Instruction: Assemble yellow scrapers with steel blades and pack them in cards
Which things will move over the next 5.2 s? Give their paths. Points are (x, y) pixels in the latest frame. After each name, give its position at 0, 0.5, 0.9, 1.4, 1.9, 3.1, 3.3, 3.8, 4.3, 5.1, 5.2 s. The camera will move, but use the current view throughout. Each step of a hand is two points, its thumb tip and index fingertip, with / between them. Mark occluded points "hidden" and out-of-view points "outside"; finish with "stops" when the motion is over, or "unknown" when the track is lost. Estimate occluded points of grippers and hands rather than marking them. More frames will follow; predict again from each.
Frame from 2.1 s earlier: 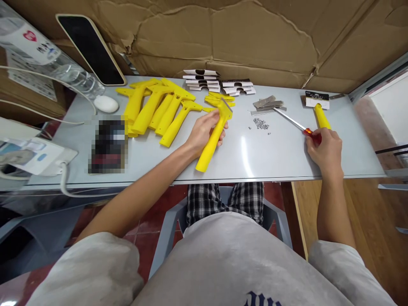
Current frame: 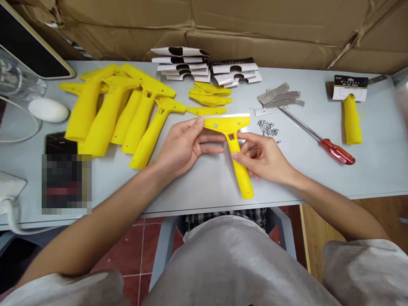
yellow scraper with steel blade: (236, 153) (240, 152) (238, 154) (237, 156) (237, 162) stops
left hand: (210, 111)/(215, 123) (215, 137)/(214, 120) (212, 136)/(213, 118) (206, 142)/(213, 129) (208, 154)/(213, 140) (222, 172)/(218, 145) (221, 171)/(217, 145) (221, 169)/(215, 143) (215, 143)/(212, 133) (215, 132)/(222, 119) (215, 132)/(222, 119)
right hand: (226, 161)/(228, 138) (233, 152)/(234, 139) (233, 151)/(236, 143) (234, 154)/(242, 153) (252, 152)/(246, 141) (248, 169)/(246, 145) (249, 169)/(247, 144) (248, 164)/(249, 140) unknown

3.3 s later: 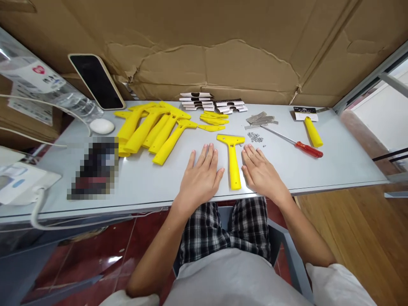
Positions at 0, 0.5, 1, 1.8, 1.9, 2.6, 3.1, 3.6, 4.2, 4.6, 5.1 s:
small metal screw: hidden hidden hidden hidden hidden hidden (241, 130) (234, 137) stops
left hand: (221, 170)/(217, 152) (221, 169)/(216, 151) (217, 147)/(214, 144) (216, 142)/(221, 134) (216, 142)/(221, 135) (216, 141)/(221, 137) stops

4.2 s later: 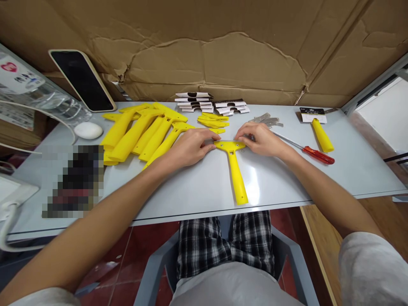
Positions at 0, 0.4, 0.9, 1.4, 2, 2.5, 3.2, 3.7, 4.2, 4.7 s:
yellow scraper with steel blade: (235, 168) (235, 168) (236, 169) (233, 166) (232, 165) (231, 165) (217, 167) (220, 156) (213, 152) (221, 159)
small metal screw: (235, 140) (236, 140) (236, 142) (243, 150) (243, 150) (243, 150) (241, 149) (240, 150) (245, 129) (238, 132)
left hand: (214, 145)/(220, 140) (214, 145)/(219, 140) (215, 145)/(219, 140) (211, 143)/(216, 137) (213, 141)/(215, 136) (219, 142)/(217, 136) (222, 160)/(224, 145) (223, 161)/(228, 149) (227, 139)/(230, 124) (236, 146)/(231, 132)
right hand: (241, 138)/(235, 141) (249, 140)/(236, 145) (248, 140)/(236, 145) (260, 126)/(248, 126) (252, 129)/(240, 126) (250, 139)/(245, 139) (246, 150)/(240, 151) (246, 150)/(240, 152) (246, 129)/(243, 130) (237, 132)/(237, 131)

